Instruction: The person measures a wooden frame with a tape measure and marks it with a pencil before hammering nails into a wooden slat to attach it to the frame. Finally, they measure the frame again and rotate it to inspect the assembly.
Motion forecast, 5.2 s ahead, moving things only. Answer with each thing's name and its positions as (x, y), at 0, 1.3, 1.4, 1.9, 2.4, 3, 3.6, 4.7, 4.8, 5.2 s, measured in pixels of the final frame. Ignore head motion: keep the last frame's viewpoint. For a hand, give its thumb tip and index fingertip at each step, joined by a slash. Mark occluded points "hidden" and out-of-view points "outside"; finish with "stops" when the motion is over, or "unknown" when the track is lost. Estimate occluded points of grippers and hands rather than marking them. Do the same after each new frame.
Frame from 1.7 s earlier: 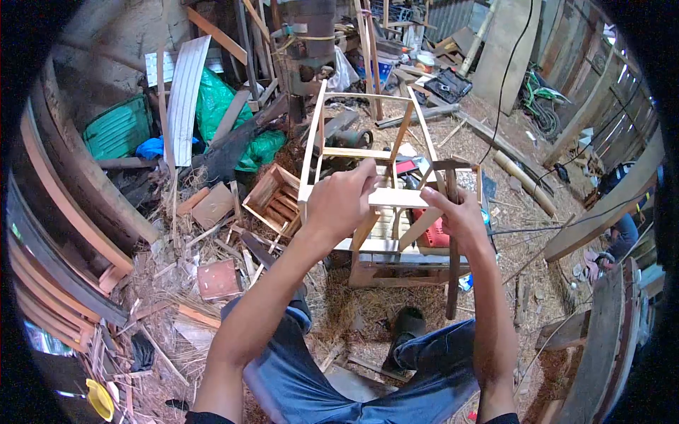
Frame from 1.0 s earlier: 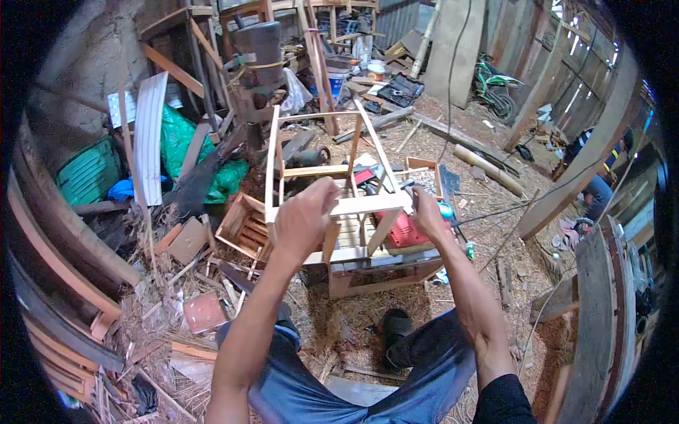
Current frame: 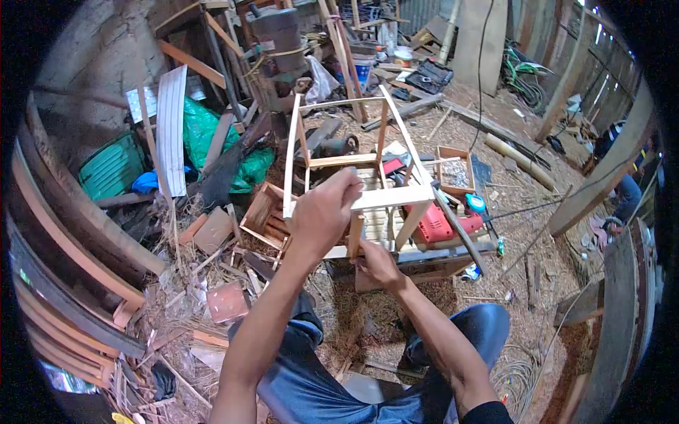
light wooden box frame: (355, 175) (373, 164) (374, 163) (371, 165) (363, 163) (371, 170) (373, 171) (366, 172) (366, 172) (357, 171)
wooden-handled hammer: (454, 223) (454, 223) (454, 223) (454, 223) (454, 223) (454, 223) (454, 223) (454, 223) (447, 204) (455, 204)
left hand: (357, 186)/(350, 183) (373, 181)/(374, 178) (368, 177)/(368, 169) (378, 180)/(378, 174) (388, 195)/(386, 188) (375, 198)/(377, 188) (377, 196)/(377, 186) (374, 200)/(376, 186) (373, 201)/(375, 189) (373, 200)/(373, 182)
right hand: (355, 258)/(351, 242) (416, 194)/(409, 177) (412, 203)/(403, 183) (402, 203)/(403, 182) (400, 197)/(402, 184) (422, 191)/(427, 166) (426, 190)/(433, 167) (472, 170)/(473, 156) (456, 192)/(456, 187) (450, 212)/(454, 207)

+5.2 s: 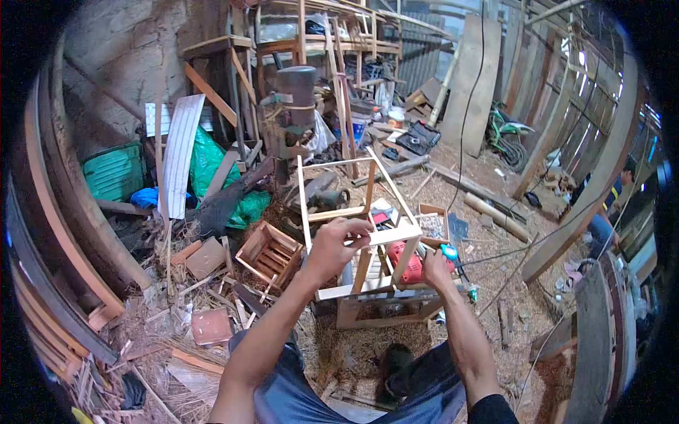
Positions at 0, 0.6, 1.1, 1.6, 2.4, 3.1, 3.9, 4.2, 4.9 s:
light wooden box frame: (358, 215) (349, 220) (347, 221) (346, 220) (345, 224) (347, 223) (350, 219) stops
wooden-handled hammer: (431, 252) (414, 238) (404, 242) (403, 241) (405, 237) (409, 243) (421, 262) (418, 260) (417, 257)
left hand: (367, 237)/(369, 224) (368, 237)/(355, 220) (366, 237)/(361, 234) (367, 238)/(358, 232) (365, 236)/(346, 218) (364, 236)/(347, 217) (370, 238)/(366, 234) stops
right hand: (426, 258)/(429, 254) (426, 252)/(430, 247) (418, 259)/(424, 251) (418, 259)/(423, 250) (419, 258)/(425, 251) (422, 262)/(427, 256) (420, 266)/(425, 266) stops

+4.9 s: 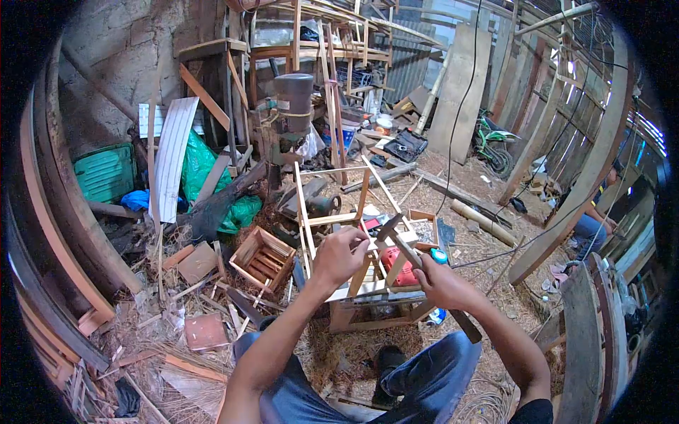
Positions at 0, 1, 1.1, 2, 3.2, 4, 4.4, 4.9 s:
left hand: (367, 240)/(365, 237) (364, 243)/(364, 238) (365, 244)/(364, 238) (364, 243)/(365, 239) (374, 260)/(365, 237) (370, 244)/(362, 238) stops
right hand: (417, 271)/(422, 268) (411, 261)/(416, 258) (412, 261)/(417, 257) (412, 260)/(418, 256) (417, 271)/(423, 266) (414, 272)/(421, 268) (414, 258)/(418, 256) (411, 264)/(416, 261)

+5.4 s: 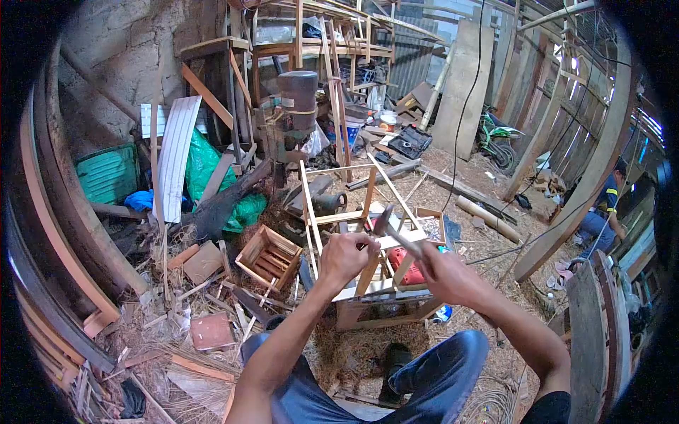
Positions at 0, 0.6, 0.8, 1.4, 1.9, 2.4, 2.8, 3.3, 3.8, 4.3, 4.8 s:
wooden-handled hammer: (413, 249) (415, 253) (414, 254) (416, 247) (413, 250) (421, 245) (420, 248) (419, 271) (415, 272) (414, 255) (405, 282)
right hand: (420, 257)/(427, 253) (420, 264)/(428, 263) (422, 256)/(429, 254) (420, 263)/(425, 259) (418, 263)/(425, 257) (426, 256)/(430, 256) (424, 256)/(427, 258) (416, 267)/(414, 276) (410, 271)/(411, 281) (420, 267)/(421, 260) (401, 281)/(393, 286)

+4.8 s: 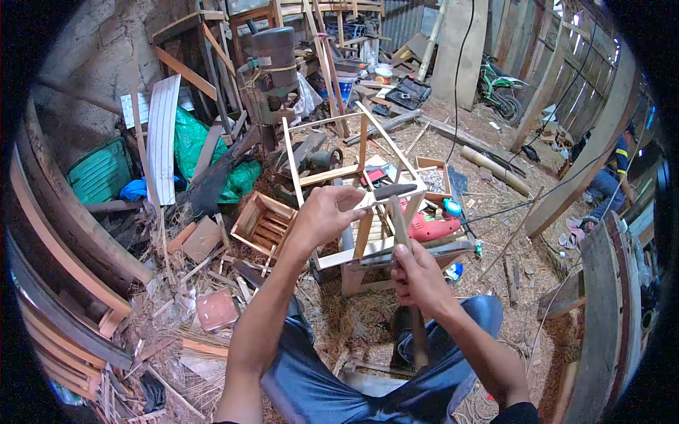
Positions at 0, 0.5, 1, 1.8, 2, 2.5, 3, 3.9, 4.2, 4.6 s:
wooden-handled hammer: (403, 243) (404, 237) (406, 237) (408, 236) (416, 209) (406, 208) (407, 200) (404, 217) stops
right hand: (398, 242)/(389, 248) (399, 239)/(389, 248) (401, 242)/(395, 246) (403, 241)/(399, 245) (414, 216)/(415, 215) (412, 216)/(421, 216) (411, 212)/(417, 211) (406, 226)/(415, 225) stops

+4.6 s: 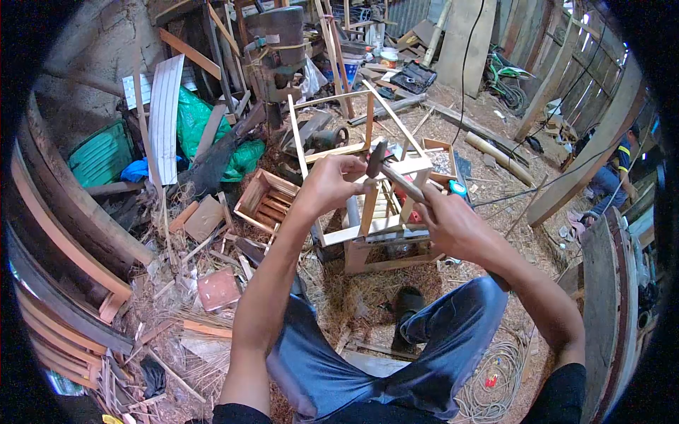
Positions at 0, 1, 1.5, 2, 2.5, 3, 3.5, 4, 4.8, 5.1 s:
light wooden box frame: (358, 156) (364, 148) (368, 147) (358, 153) (357, 154) (362, 150) (371, 145) (344, 137) (337, 149) (338, 146)
wooden-handled hammer: (414, 192) (394, 185) (393, 190) (417, 173) (415, 183) (430, 161) (472, 172) (439, 188) hidden hidden
left hand: (369, 187)/(365, 167) (366, 185)/(372, 165) (371, 185)/(369, 171) (375, 183)/(363, 169) (373, 184)/(364, 168) (369, 183)/(370, 165) (364, 131)/(372, 114) (293, 87)/(296, 74) (281, 85)/(285, 95) (254, 67)/(270, 87)
right hand: (417, 201)/(423, 196) (378, 192)/(379, 187) (385, 192)/(388, 193) (428, 188)/(434, 187) (427, 193)/(432, 193) (442, 179)/(447, 179) (470, 182)/(470, 180) (447, 196)/(446, 196) (425, 128)/(407, 128) (439, 113)/(418, 112)

